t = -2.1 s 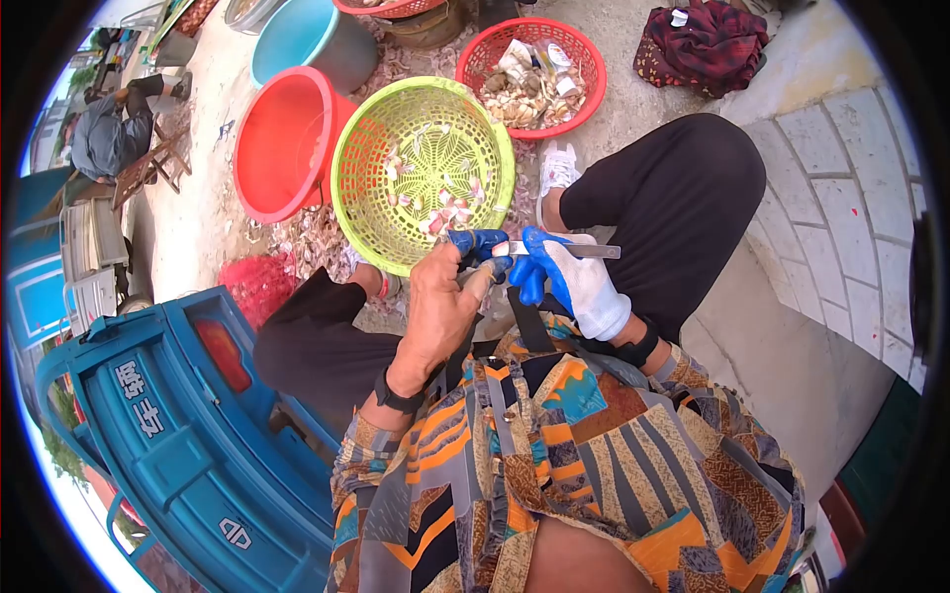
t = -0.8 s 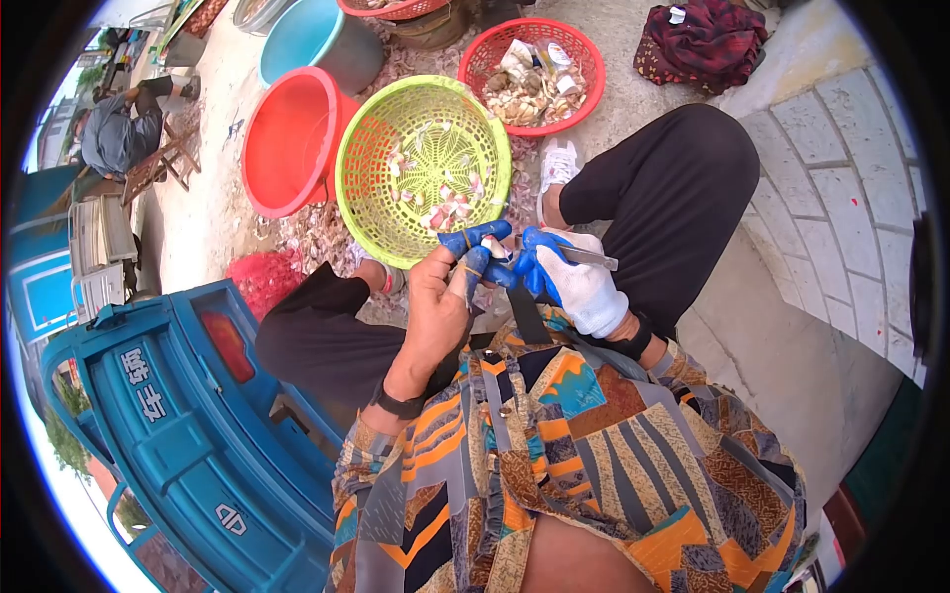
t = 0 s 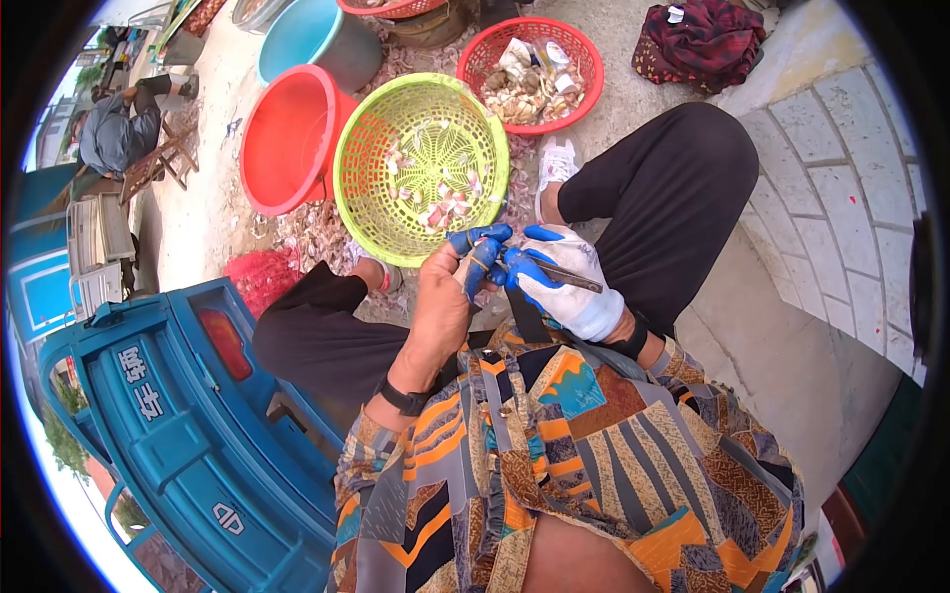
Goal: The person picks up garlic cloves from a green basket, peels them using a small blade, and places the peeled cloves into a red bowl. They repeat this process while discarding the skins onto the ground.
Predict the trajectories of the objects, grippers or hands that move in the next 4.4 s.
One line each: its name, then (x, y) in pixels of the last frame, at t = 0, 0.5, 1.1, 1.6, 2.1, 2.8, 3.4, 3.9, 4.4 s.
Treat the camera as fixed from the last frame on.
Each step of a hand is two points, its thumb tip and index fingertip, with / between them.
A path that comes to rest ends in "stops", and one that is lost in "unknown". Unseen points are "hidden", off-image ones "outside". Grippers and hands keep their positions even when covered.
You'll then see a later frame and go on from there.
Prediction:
small metal blade: (557, 273) (584, 253) (552, 254) (543, 253) (538, 248) (537, 249) (549, 253) (560, 255) (559, 252)
garlic clove: (488, 249) (480, 259) (446, 263) (261, 45) hidden hidden hidden hidden hidden
garlic clove: hidden hidden hidden hidden hidden (451, 219) (484, 262) (488, 253) (497, 253)
left hand: (490, 247)/(502, 232) (485, 266)/(490, 245) (444, 245)/(466, 251) (256, 116)/(270, 102) (398, 196)/(385, 192) (469, 238)/(457, 214) (484, 254)/(491, 236) (488, 259)/(491, 240) (484, 270)/(490, 242)
right hand: (514, 274)/(512, 266) (535, 251)/(536, 242) (515, 269)/(523, 247) (507, 265)/(515, 247) (504, 260)/(509, 242) (502, 251)/(505, 239) (515, 262)/(518, 255) (526, 259)/(524, 242) (526, 254)/(516, 249)

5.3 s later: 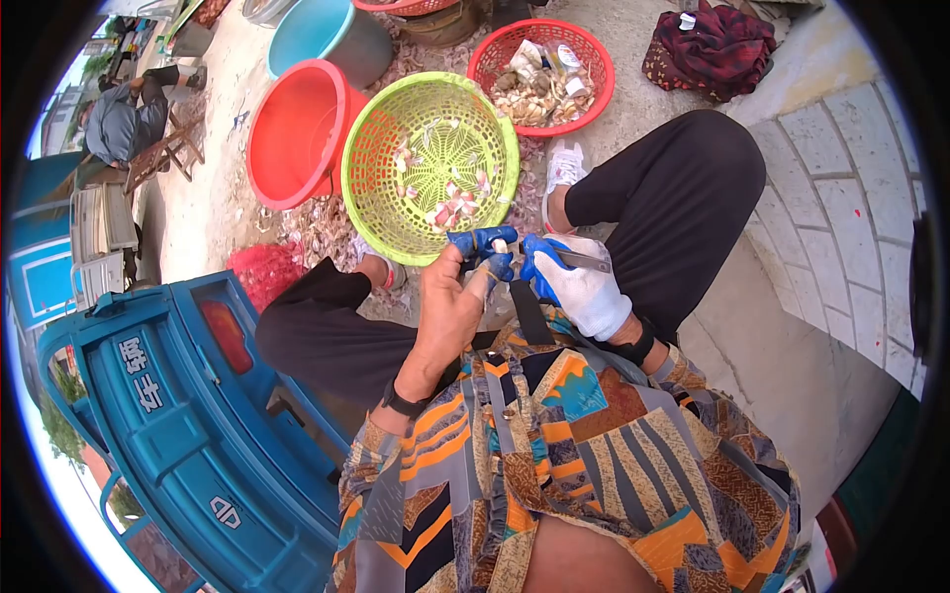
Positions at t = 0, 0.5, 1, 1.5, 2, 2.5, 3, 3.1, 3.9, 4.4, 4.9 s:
garlic clove: (500, 248) (508, 260) (505, 251) (508, 251) (507, 254) (486, 246) (506, 261) (504, 260) (498, 254) (511, 268) (510, 269)
left hand: (499, 260)/(505, 238) (493, 278)/(503, 248) (499, 261)/(506, 242) (506, 263)/(515, 249) (505, 264)/(512, 256) (488, 249)/(498, 238) (497, 273)/(507, 249) (493, 274)/(504, 257) (494, 262)/(499, 250) (499, 275)/(499, 265) (503, 275)/(504, 266)
right hand: (532, 259)/(535, 242) (539, 253)/(521, 254) (538, 257)/(525, 249) (532, 264)/(525, 258) (533, 269)/(527, 256) (534, 269)/(537, 253) (529, 263)/(519, 266) (531, 261)/(519, 262) (533, 265)/(526, 254) (538, 244)/(513, 259) (544, 247)/(518, 268)

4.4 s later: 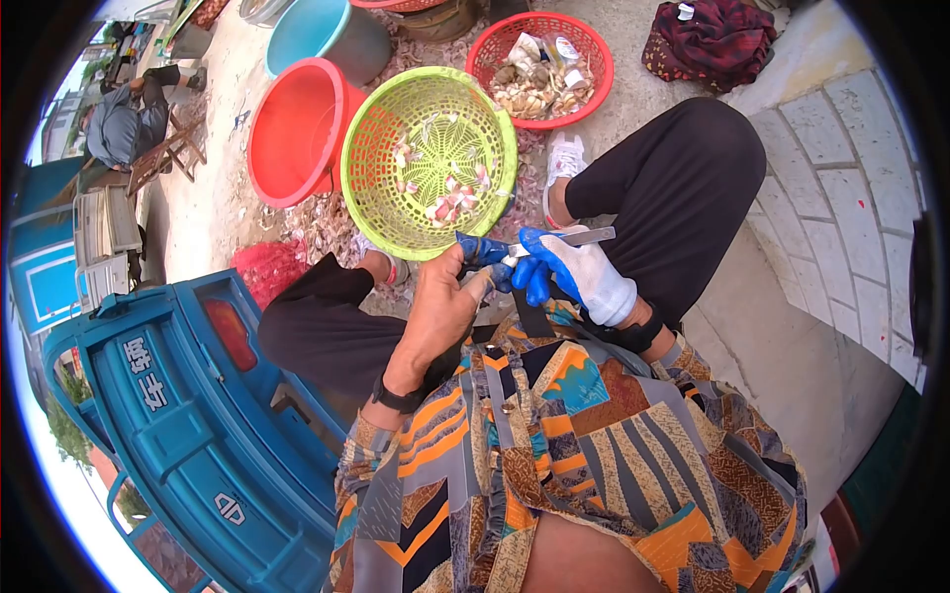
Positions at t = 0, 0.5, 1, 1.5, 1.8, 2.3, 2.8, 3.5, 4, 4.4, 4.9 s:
garlic clove: (509, 261) (508, 261) (500, 254) (506, 253) (497, 254) (503, 252) (503, 259) (500, 255) (486, 252) (502, 247) (500, 246)
left hand: (497, 268)/(497, 258) (501, 268)/(502, 259) (490, 259)/(501, 254) (504, 264)/(506, 254) (494, 256)/(505, 249) (484, 251)/(498, 245) (486, 251)/(500, 243) (500, 263)/(508, 242) (482, 255)/(494, 239) (493, 257)/(504, 244) (496, 254)/(502, 236)
right hand: (536, 236)/(512, 252) (542, 239)/(516, 261) (538, 247)/(522, 251) (525, 266)/(521, 259) (538, 248)/(536, 239) (542, 236)/(524, 261) (535, 250)/(513, 257) (521, 258)/(519, 246) (528, 258)/(523, 248) (532, 263)/(519, 244) (522, 267)/(513, 249)

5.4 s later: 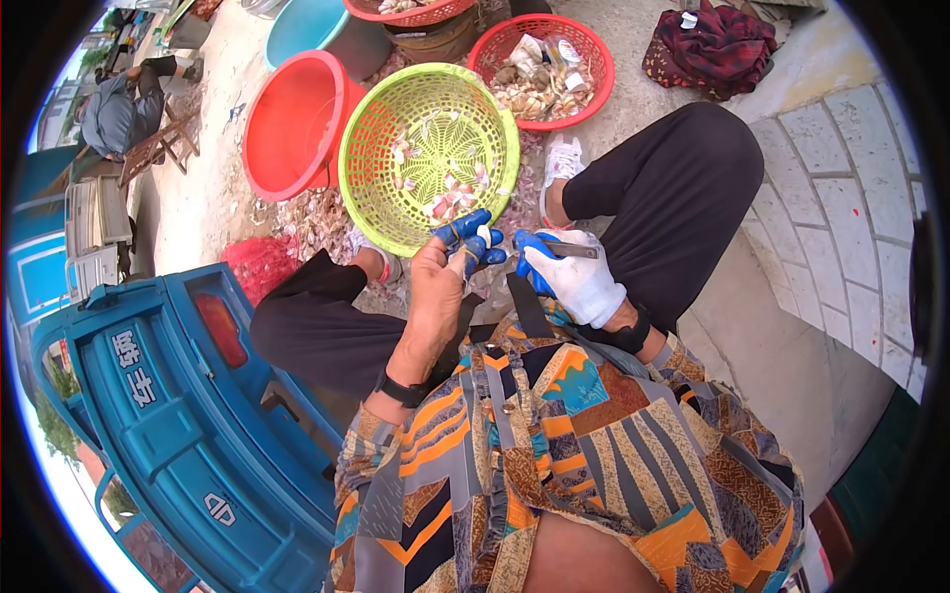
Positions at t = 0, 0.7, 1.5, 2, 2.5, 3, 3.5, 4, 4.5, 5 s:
small metal blade: (558, 248) (560, 243) (537, 257) (538, 257) (537, 256) (545, 244) (573, 237) (579, 236) (602, 222) (595, 228)
garlic clove: (484, 236) (502, 243) hidden hidden hidden hidden hidden hidden hidden hidden
garlic clove: hidden hidden hidden hidden (401, 152) (424, 168) (508, 221) (532, 235) (548, 240) (546, 247)
left hand: (483, 239)/(487, 221) (500, 250)/(504, 232) (269, 101)/(288, 80) (378, 178)/(369, 175) (397, 164)/(388, 158) (416, 164)/(425, 161) (492, 216)/(499, 211) (521, 230)/(527, 229) (533, 235)/(540, 242) (532, 251)/(526, 230)
right hand: (523, 259)/(520, 246) (527, 246)/(512, 243) (511, 276)/(520, 274) (511, 269)/(521, 270) (507, 267)/(527, 261) (511, 249)/(516, 242) (533, 236)/(533, 227) (543, 224)/(548, 216) (562, 214)/(551, 211) (549, 220)/(549, 223)

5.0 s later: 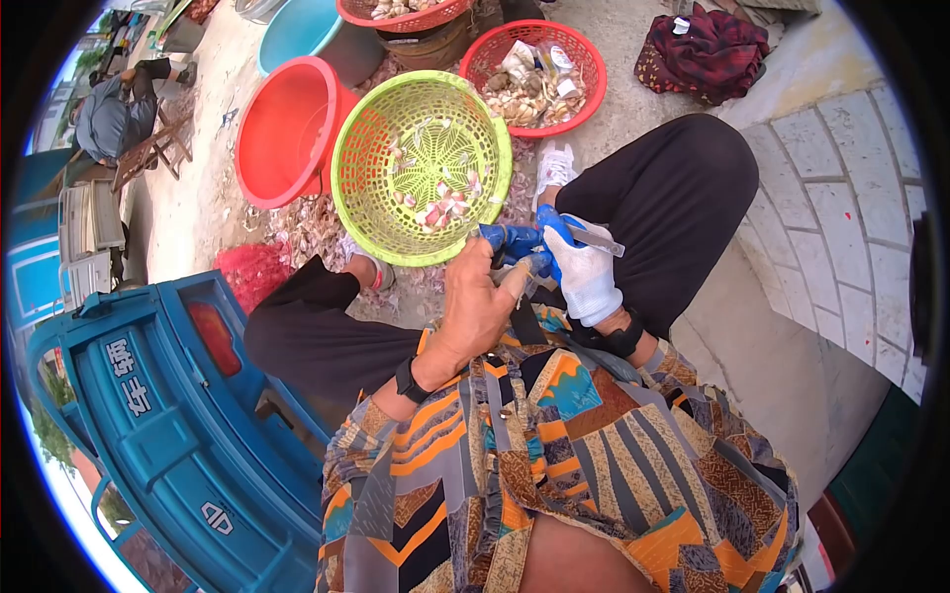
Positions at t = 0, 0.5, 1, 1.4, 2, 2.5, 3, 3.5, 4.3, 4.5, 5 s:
small metal blade: (588, 237) (596, 253) (596, 241) (594, 244) (572, 254) (566, 254) (567, 261) (592, 247) (557, 252) stops
garlic clove: (539, 256) (538, 257) (545, 250) (539, 255) (504, 250) (501, 262) (505, 255) (495, 248) (472, 242) (448, 266) hidden
left hand: (526, 261)/(519, 240) (532, 248)/(541, 250) (541, 262)/(534, 241) (526, 252)/(531, 243) (489, 246)/(500, 239) (487, 254)/(499, 248) (496, 250)/(507, 241) (493, 253)/(502, 231) (465, 240)/(475, 223) (441, 248)/(455, 240) (297, 120)/(314, 114)
right hand: (542, 229)/(541, 233) (548, 239)/(555, 231) (549, 230)/(550, 226) (554, 229)/(547, 221) (539, 249)/(523, 247) (538, 256)/(516, 256) (531, 259)/(523, 244) (547, 238)/(535, 230) (522, 260)/(511, 257) (518, 257)/(514, 272) (514, 260)/(517, 269)

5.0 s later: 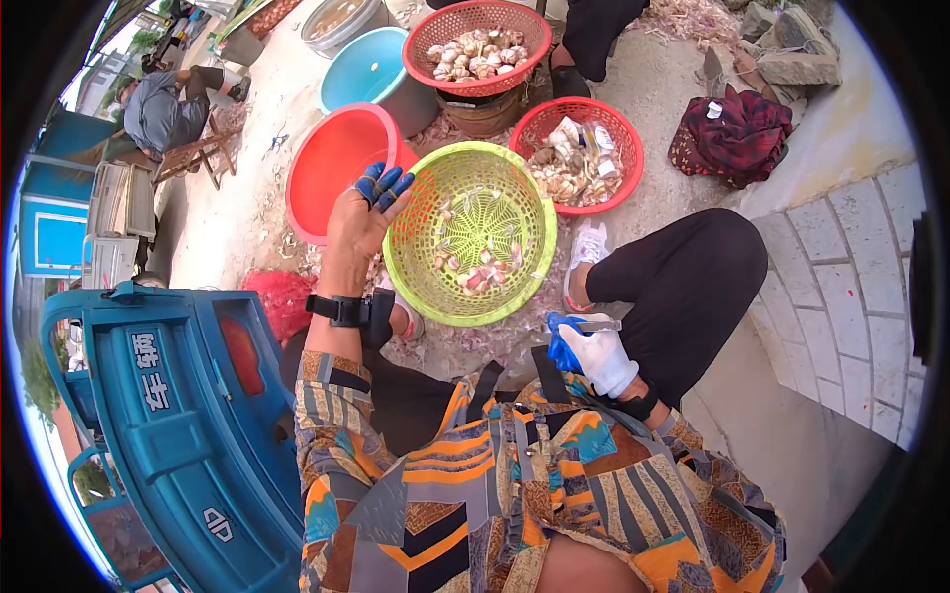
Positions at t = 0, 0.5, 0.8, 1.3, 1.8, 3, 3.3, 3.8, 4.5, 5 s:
small metal blade: (591, 326) (582, 324) (597, 322) (597, 318) (596, 320) (609, 323) (600, 328) (600, 330) (614, 324) (600, 326)
garlic clove: hidden (451, 260) (452, 258) (545, 306) (542, 309) (560, 318) (543, 303) (546, 321) (526, 311) (545, 316)
left hand: (370, 172)/(385, 169) (439, 257)/(433, 256) (439, 256)/(433, 252) (538, 313)/(547, 301) (542, 315)/(549, 304) (559, 325)/(567, 304) (547, 311)/(552, 292) (538, 331)/(549, 314) (525, 313)/(530, 300) (543, 320)/(547, 308)
right hand: (554, 331)/(554, 339) (548, 328)/(546, 330) (563, 319)/(560, 315) (576, 313)/(561, 304) (573, 315)/(555, 322) (585, 312)/(565, 320) (570, 325)/(568, 318) (573, 330)/(562, 322) (581, 316)/(574, 308) (565, 328)/(571, 311)

